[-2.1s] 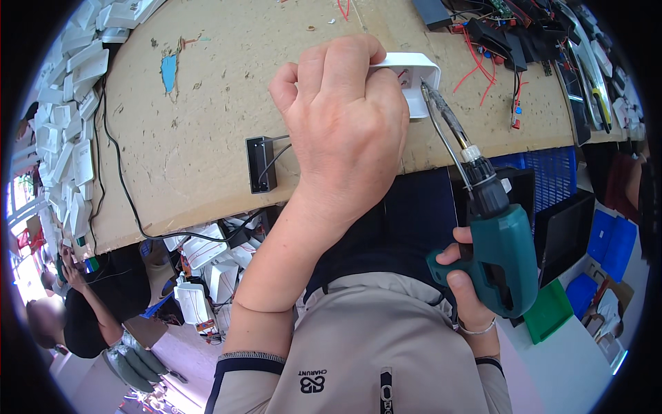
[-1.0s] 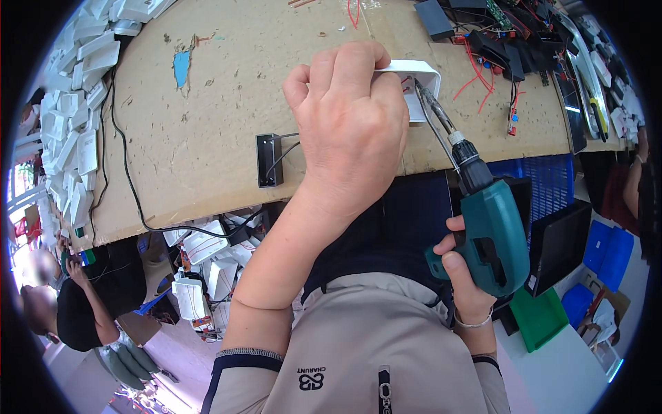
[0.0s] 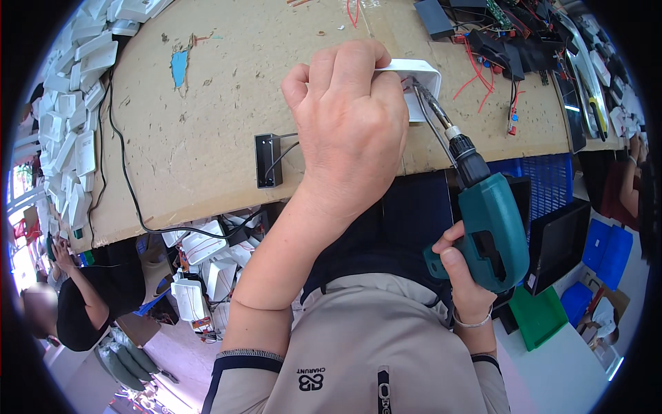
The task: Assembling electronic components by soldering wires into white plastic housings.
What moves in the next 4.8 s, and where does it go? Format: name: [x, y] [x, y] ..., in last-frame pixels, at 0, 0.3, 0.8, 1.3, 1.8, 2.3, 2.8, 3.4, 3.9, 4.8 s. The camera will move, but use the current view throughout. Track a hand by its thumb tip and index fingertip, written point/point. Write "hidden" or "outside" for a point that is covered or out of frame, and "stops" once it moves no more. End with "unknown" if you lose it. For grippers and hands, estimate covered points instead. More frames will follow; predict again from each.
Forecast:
teal soldering gun: [487, 209] [489, 221] [503, 239] [514, 238] [548, 224] [602, 159] [565, 156] [540, 163] [532, 148] [541, 160]
white plastic housing: [406, 90] [407, 89] [404, 88] [402, 85] [418, 83] [412, 48] [181, 247] [198, 236] [210, 240] hidden
right hand: [443, 254]/[460, 219] [445, 259]/[467, 213] [452, 272]/[471, 226] [463, 270]/[485, 222] [512, 257]/[535, 203] [580, 191]/[573, 140] [537, 200]/[544, 138] [506, 211]/[515, 138] [502, 191]/[511, 130] [509, 202]/[520, 144]

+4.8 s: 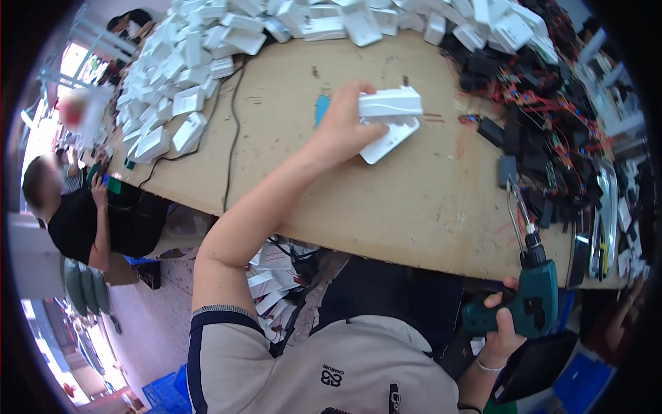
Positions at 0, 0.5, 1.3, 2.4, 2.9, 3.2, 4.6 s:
teal soldering gun: [535, 288] [539, 301] [537, 312] [527, 265] [502, 250] [507, 256] [520, 316]
white plastic housing: [391, 105] [377, 133] [444, 220] stops
white plastic housing: [391, 140] [443, 102] [443, 102] [443, 102] hidden hidden hidden
black box with circuit board and red wires: [491, 131] [491, 131] [491, 131] hidden [341, 226] stops
left hand: [378, 130]/[373, 96] [374, 139]/[367, 110] [453, 131]/[469, 129] [384, 193]/[405, 189] [425, 254]/[443, 247] [430, 253]/[444, 247] [428, 251]/[434, 245]
right hand: [504, 309]/[526, 274] [508, 319]/[532, 287] [506, 327]/[529, 297] [505, 291]/[511, 242] [483, 272]/[491, 230] [482, 278]/[496, 235] [473, 324]/[508, 291]

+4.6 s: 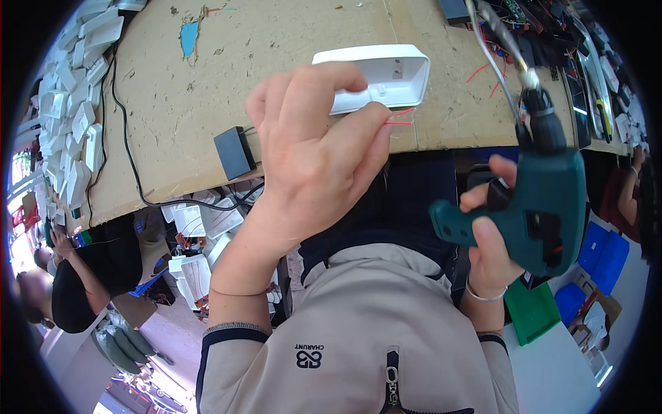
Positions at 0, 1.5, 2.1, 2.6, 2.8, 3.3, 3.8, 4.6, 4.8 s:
teal soldering gun: [546, 194] [499, 205] [500, 200] [502, 198] [503, 200] [502, 198] [503, 205] stops
right hand: [483, 219]/[516, 158] [454, 249]/[471, 201] [457, 243]/[476, 198] [457, 244]/[477, 202] [454, 249]/[476, 208] [454, 249]/[474, 211] [451, 260]/[481, 200] [453, 253]/[478, 202] [459, 255]/[480, 207]

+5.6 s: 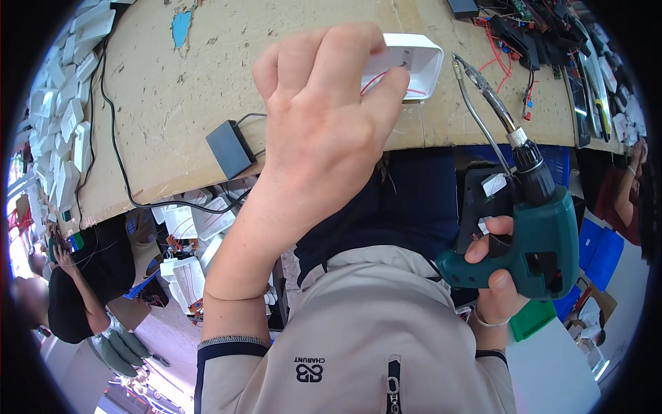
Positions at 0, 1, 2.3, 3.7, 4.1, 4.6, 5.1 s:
teal soldering gun: [541, 228] [538, 221] [506, 210] [504, 197] stops
white plastic housing: [391, 67] [382, 63] [404, 67] stops
left hand: [373, 97]/[394, 75] [379, 101]/[396, 78] [382, 67]/[382, 62] stops
right hand: [495, 273]/[514, 209] [500, 266]/[515, 203] [456, 254]/[474, 205] [454, 244]/[493, 189] [454, 244]/[488, 193] [454, 247]/[481, 196] [456, 245]/[481, 194]

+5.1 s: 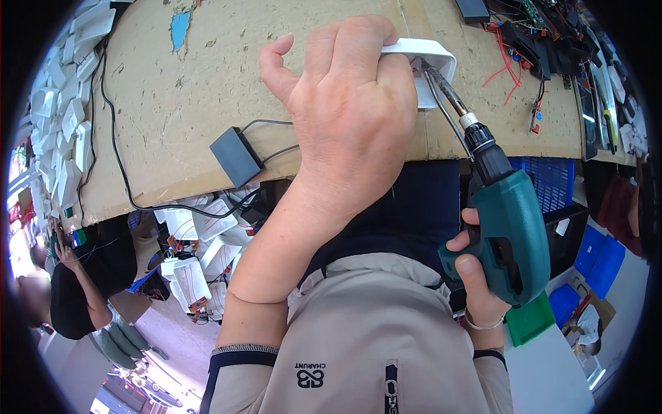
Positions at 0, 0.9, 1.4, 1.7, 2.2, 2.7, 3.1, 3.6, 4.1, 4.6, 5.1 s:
teal soldering gun: [507, 212] [538, 255] [556, 245] [564, 241] [556, 232] [555, 231] [560, 225] [567, 231] [574, 230] [575, 225] [572, 204]
white plastic housing: [410, 72] [417, 73] [403, 77] [190, 182] [190, 248] [187, 248] [187, 248] hidden hidden hidden hidden
black box with circuit board and red wires: [236, 157] [237, 156] [266, 135] hidden hidden hidden hidden hidden hidden hidden hidden
white plastic housing: [84, 148] [84, 148] [84, 148] [84, 148] [84, 148] [84, 148] [64, 142] [397, 82] [395, 72] stops
black box with circuit board and red wires: hidden hidden hidden hidden hidden hidden hidden [517, 42] [517, 42] [490, 10] [173, 66]
left hand: [388, 70]/[386, 67] [405, 87]/[405, 73] [383, 106]/[351, 41] [206, 211]/[172, 121] [192, 251]/[177, 225] [89, 164]/[79, 156] [73, 148]/[64, 138] [388, 94]/[387, 55] [503, 53]/[521, 46] unknown
right hand: [455, 261]/[483, 208] [484, 289]/[496, 230] [523, 272]/[528, 221] [534, 268]/[542, 212] [526, 265]/[538, 208] [519, 260]/[535, 201] [526, 261]/[543, 200] [540, 265]/[548, 208] [557, 260]/[558, 214] [560, 257]/[561, 211] [557, 249]/[544, 182]

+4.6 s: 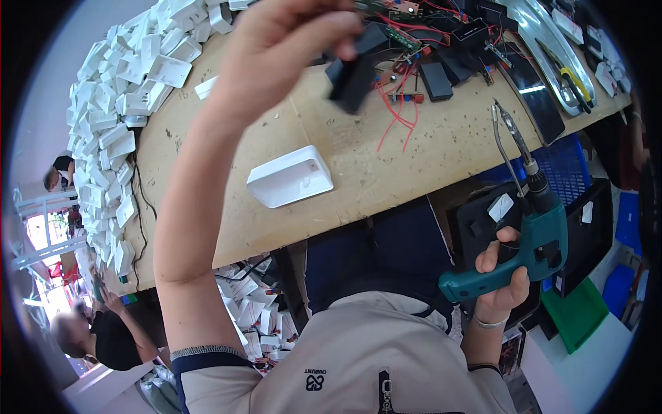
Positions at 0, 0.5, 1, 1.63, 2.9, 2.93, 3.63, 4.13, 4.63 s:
teal soldering gun: [540, 230] [502, 217] [357, 224] [356, 196] [416, 196] [417, 194] [396, 173] [396, 168] [468, 239]
white plastic housing: [290, 177] [290, 177] [290, 177] [290, 177] [290, 177] [290, 177] [307, 173] [321, 175] [332, 163]
black box with circuit board and red wires: [352, 85] [188, 192] hidden hidden [226, 231] [227, 231] [230, 231] [239, 232] [241, 230]
left hand: [355, 27]/[367, 21] [194, 165]/[202, 145] [248, 230]/[262, 213] [255, 210]/[260, 195] [298, 211]/[298, 206] [299, 210]/[300, 205] [298, 204]/[296, 197] [315, 204]/[311, 200] [316, 183]/[311, 180]
right hand: [526, 270]/[522, 221] [494, 267]/[467, 206] [355, 287]/[321, 189] [361, 247]/[328, 183] [408, 246]/[385, 169] [409, 244]/[391, 165] [382, 220]/[377, 150] [393, 207]/[378, 148] [437, 290]/[443, 217]

